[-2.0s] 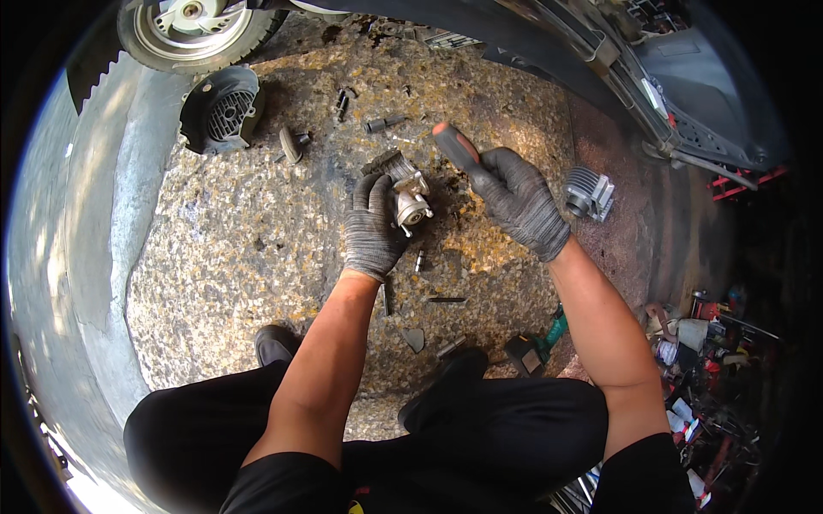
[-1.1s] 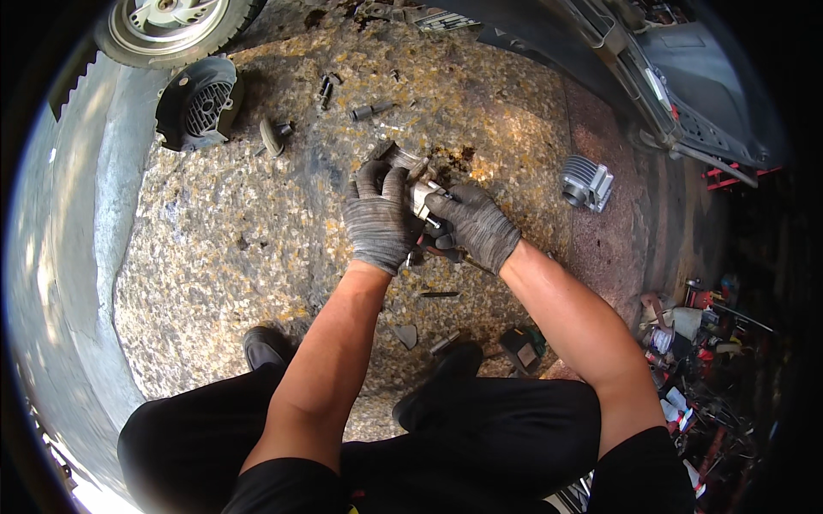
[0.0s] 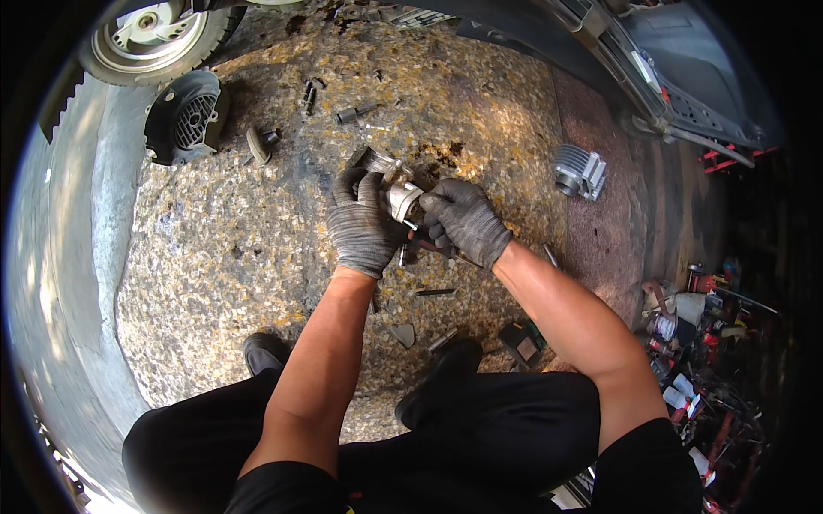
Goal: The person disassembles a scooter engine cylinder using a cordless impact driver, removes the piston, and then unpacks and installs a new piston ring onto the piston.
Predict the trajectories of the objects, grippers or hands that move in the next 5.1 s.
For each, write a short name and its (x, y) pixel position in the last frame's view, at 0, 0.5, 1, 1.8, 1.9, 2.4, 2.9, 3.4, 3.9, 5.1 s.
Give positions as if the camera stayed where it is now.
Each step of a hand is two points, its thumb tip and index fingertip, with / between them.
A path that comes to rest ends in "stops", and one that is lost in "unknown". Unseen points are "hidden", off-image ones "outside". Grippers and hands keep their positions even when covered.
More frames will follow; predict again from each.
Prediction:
right hand: (423, 193)/(425, 209) (417, 194)/(420, 203) (418, 192)/(423, 199) (418, 209)/(423, 202) (418, 207)/(424, 200) (416, 208)/(423, 205) (417, 202)/(425, 203) (396, 212)/(411, 217) (399, 207)/(407, 212) (403, 208)/(414, 209)

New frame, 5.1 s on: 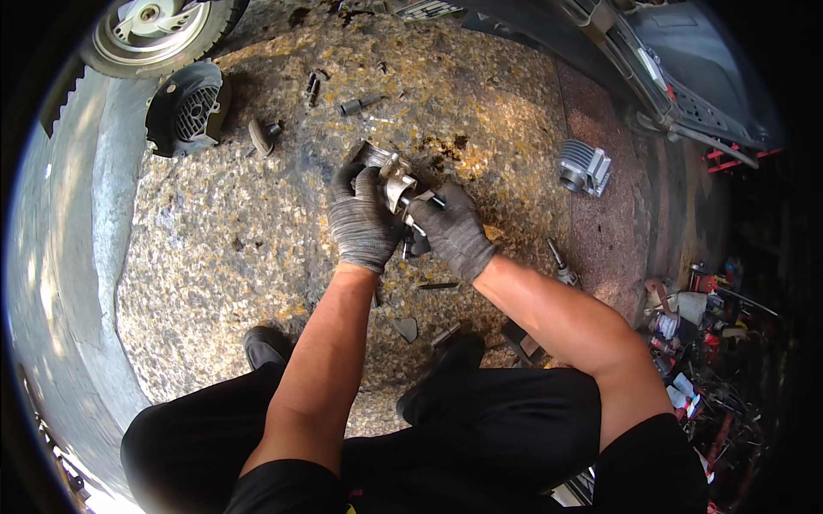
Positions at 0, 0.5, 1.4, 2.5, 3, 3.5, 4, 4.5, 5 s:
used finned engine cylinder: (382, 170) (369, 174) (349, 173) stops
metal chain tensioner with bolts: (417, 208) (437, 206) (474, 205) (476, 199) (478, 200) (474, 190) (480, 179) (484, 179) (540, 39)
left hand: (397, 197)/(372, 167) (391, 191)/(343, 157) (450, 196)/(452, 190) (462, 204)/(464, 183) (468, 202)/(479, 184) (458, 191)/(471, 174) (463, 186)/(478, 162) (467, 189)/(475, 155) (487, 49)/(499, 21)
right hand: (406, 201)/(418, 202) (453, 210)/(434, 194) (491, 203)/(466, 182) (491, 229)/(478, 173) (504, 229)/(488, 172) (513, 206)/(507, 160) (508, 209)/(502, 196) (502, 203)/(508, 176) (536, 89)/(545, 12)

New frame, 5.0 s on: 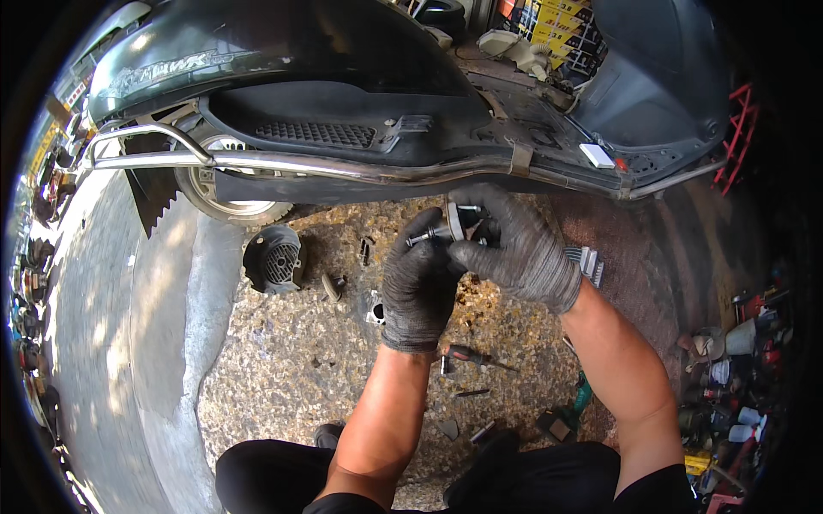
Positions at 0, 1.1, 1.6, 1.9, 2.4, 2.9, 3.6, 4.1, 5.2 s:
metal chain tensioner with bolts: (453, 222) (369, 120) stops
small white cardboard box: (597, 155) (597, 155) (589, 153) (577, 147) (562, 179) (499, 182) (304, 277) (264, 309) (253, 329)
left hand: (421, 246)/(440, 212) (471, 194)/(494, 185) (474, 157)/(472, 142) (484, 162)/(473, 135) (563, 200)/(542, 164) (511, 236)/(396, 128) (424, 298)/(291, 216) (398, 318)/(258, 228) (382, 331)/(276, 228)
right hand: (454, 253)/(455, 202) (489, 201)/(487, 194) (585, 162)/(604, 144) (562, 158)/(574, 144) (572, 199)/(563, 192) (518, 202)/(520, 167) (374, 307)/(334, 250) (334, 331)/(280, 289) (319, 366)/(278, 317)

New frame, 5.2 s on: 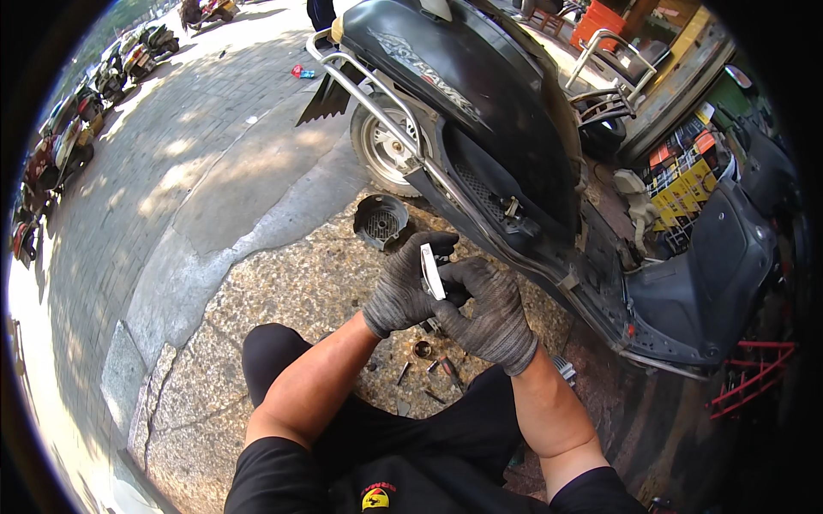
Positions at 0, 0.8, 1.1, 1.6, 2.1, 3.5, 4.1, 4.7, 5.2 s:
small white cardboard box: (431, 272) (439, 272) (442, 276) (436, 284) (437, 278) (410, 366) stops
white paper packet with orange print: hidden hidden hidden hidden (445, 272) (467, 291) (469, 291) (462, 295) (468, 291)
left hand: (463, 308)/(450, 236) (445, 292)/(442, 254) (442, 299)/(439, 260) (465, 307)/(454, 266) (455, 278)/(448, 253) (459, 283)/(465, 277) (458, 276)/(462, 278) (459, 284)/(459, 282) (461, 286)/(462, 272)
right hand: (438, 302)/(442, 276) (448, 287)/(452, 280) (446, 285)/(452, 282) (448, 289)/(456, 273) (458, 280)/(457, 267) (492, 289)/(482, 293) (485, 300)/(486, 281) (478, 297)/(475, 286) (485, 292)/(480, 289)

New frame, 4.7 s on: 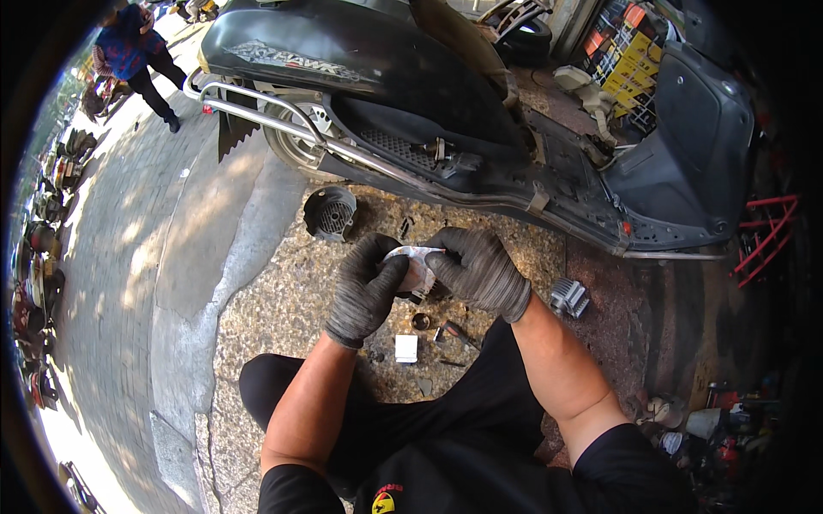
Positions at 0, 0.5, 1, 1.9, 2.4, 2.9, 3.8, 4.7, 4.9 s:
white paper packet with orange print: (414, 267) (419, 261) (415, 267) (405, 261) (411, 257) (426, 275) (419, 266) (414, 265) (375, 234)
left hand: (405, 258)/(405, 255) (406, 260)/(405, 243) (410, 262)/(413, 249) (417, 278)/(413, 255) (410, 268)/(411, 249) (424, 276)/(426, 269) (395, 255)/(402, 255) (394, 256)/(399, 260) (346, 237)/(362, 231)
right hand: (432, 263)/(426, 252) (438, 255)/(433, 252) (433, 274)/(422, 268) (422, 286)/(414, 270) (440, 285)/(428, 262) (444, 273)/(444, 269) (467, 255)/(461, 264) (434, 274)/(435, 273) (384, 305)/(383, 277)

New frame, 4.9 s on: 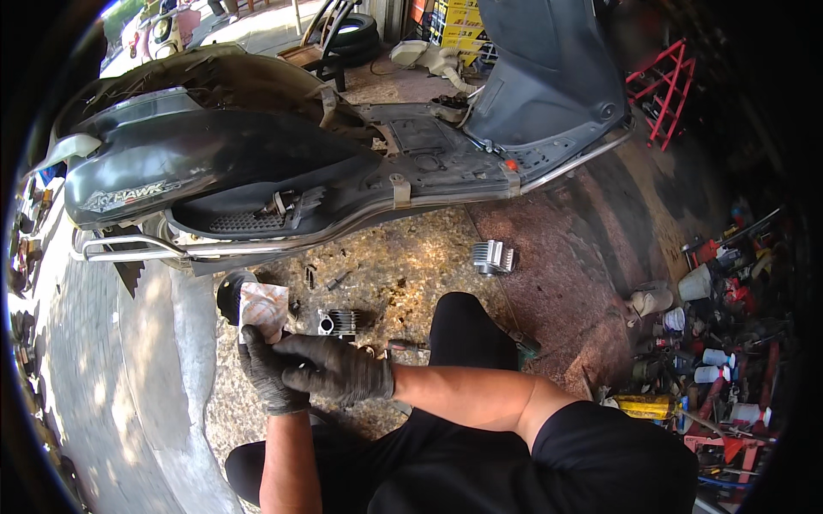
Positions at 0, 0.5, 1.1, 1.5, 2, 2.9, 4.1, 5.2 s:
white paper packet with orange print: (264, 311) (236, 308) (259, 300) (319, 295) (338, 256) (407, 237) (406, 253) (382, 259)
left hand: (240, 328)/(254, 313) (213, 325)/(232, 333) (235, 313)/(251, 315) (295, 319)/(307, 309) (359, 322)/(348, 293) (406, 326)/(418, 298) (397, 242)/(399, 248) (366, 251)/(373, 258)
right hand: (289, 377)/(279, 351) (278, 405)/(258, 359) (342, 378)/(327, 340) (319, 306)/(304, 310) (344, 266)/(342, 262) (416, 245)/(418, 246) (424, 265)/(423, 266) (404, 252)/(407, 260)

